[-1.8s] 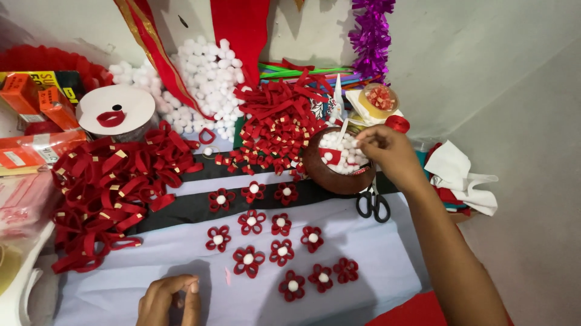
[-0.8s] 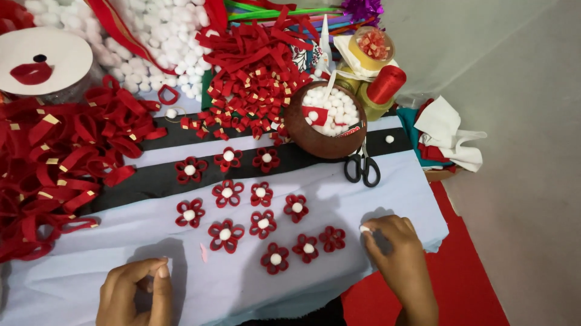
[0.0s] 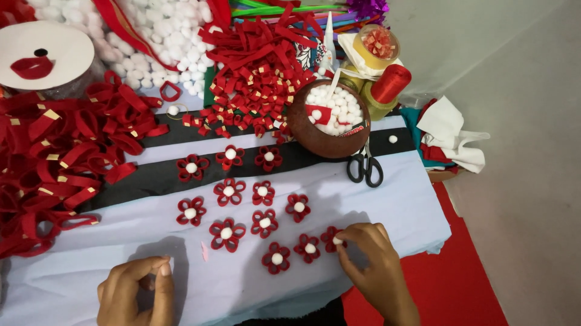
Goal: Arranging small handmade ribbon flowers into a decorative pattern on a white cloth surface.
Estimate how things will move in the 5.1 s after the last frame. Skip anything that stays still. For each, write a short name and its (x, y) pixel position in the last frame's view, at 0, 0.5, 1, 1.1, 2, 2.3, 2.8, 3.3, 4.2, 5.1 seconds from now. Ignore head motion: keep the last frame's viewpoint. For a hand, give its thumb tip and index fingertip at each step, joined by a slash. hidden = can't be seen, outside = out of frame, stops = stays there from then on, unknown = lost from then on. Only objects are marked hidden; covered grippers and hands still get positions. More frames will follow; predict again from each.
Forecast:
left hand: (166, 264)/(167, 263) (166, 262)/(167, 263) (170, 263)/(170, 262) (170, 263)/(171, 264) (173, 270)/(174, 263) (175, 271)/(176, 264) (173, 274)/(179, 271) (170, 274)/(177, 271) (168, 276)/(176, 273) (166, 275)/(174, 268)
right hand: (338, 247)/(335, 236) (346, 247)/(342, 234) (354, 247)/(341, 238) (360, 245)/(350, 237) (372, 220)/(363, 212) (370, 210)/(361, 203) (274, 202)/(257, 192) (282, 200)/(259, 190) (281, 205)/(263, 196) (318, 195)/(287, 184)

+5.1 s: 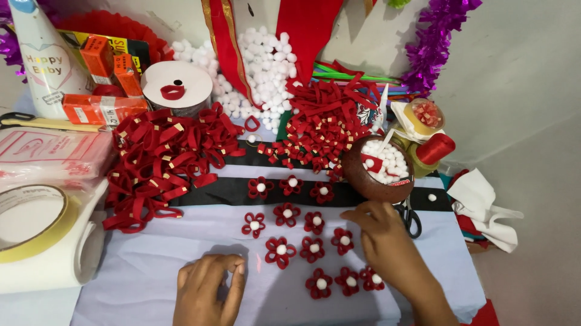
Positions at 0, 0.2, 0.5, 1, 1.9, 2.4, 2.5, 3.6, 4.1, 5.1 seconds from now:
small red ribbon loop: hidden hidden hidden hidden hidden hidden hidden (324, 165) (372, 231) (375, 231)
right hand: (367, 229)/(342, 214) (396, 224)/(362, 209) (377, 188)/(356, 181) (333, 169)/(317, 170) (310, 152)/(302, 152) (306, 155)/(302, 157) (309, 158)/(305, 159) (327, 165)/(328, 168) (374, 234)/(371, 233) (374, 238)/(372, 230)

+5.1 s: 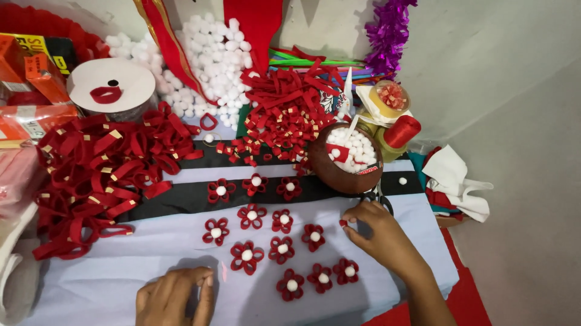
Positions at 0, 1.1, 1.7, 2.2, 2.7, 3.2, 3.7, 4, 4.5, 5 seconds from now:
small red ribbon loop: hidden hidden hidden hidden hidden hidden hidden hidden (291, 171) (352, 225)
right hand: (343, 230)/(341, 222) (342, 236)/(333, 224) (349, 229)/(339, 226) (347, 227)/(340, 220) (290, 166)/(289, 168) (270, 154)/(268, 155) (270, 155)/(265, 152) (270, 155)/(267, 156) (295, 175)/(299, 177) (352, 229)/(356, 230)

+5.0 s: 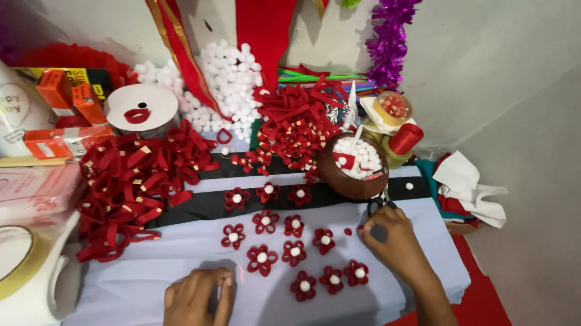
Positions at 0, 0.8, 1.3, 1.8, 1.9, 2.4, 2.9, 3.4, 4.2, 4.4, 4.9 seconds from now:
right hand: (360, 231)/(364, 233) (359, 232)/(356, 218) (358, 233)/(355, 222) (352, 237)/(349, 226) (351, 237)/(348, 226) (351, 237)/(349, 224) (349, 237)/(349, 224) (344, 237)/(338, 222) (349, 237)/(348, 218) (363, 218)/(360, 201) (310, 157)/(303, 161)

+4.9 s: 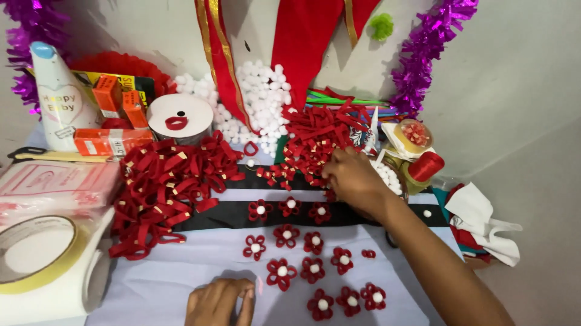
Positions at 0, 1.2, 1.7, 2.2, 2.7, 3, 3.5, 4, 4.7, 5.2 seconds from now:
right hand: (335, 178)/(327, 181) (334, 207)/(327, 198) (328, 210)/(327, 202) (326, 205)/(330, 206) (327, 209)/(329, 205) (328, 205)/(334, 209) (328, 202)/(334, 206) (326, 205)/(332, 209) (333, 195)/(335, 199) (324, 191)/(326, 195)

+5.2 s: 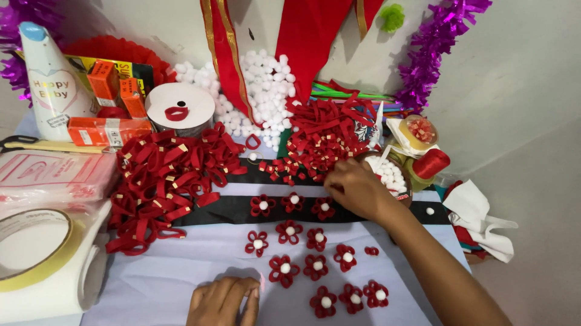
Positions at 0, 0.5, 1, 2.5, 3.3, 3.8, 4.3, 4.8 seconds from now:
small red ribbon loop: hidden hidden hidden hidden (335, 151) (334, 151) (365, 179) (406, 240)
right hand: (329, 187)/(331, 192) (331, 203)/(330, 201) (333, 204)/(332, 203) (324, 162)/(322, 166) (339, 150)/(336, 143) (345, 144)/(344, 144) (380, 177)/(372, 176) (422, 241)/(418, 239)

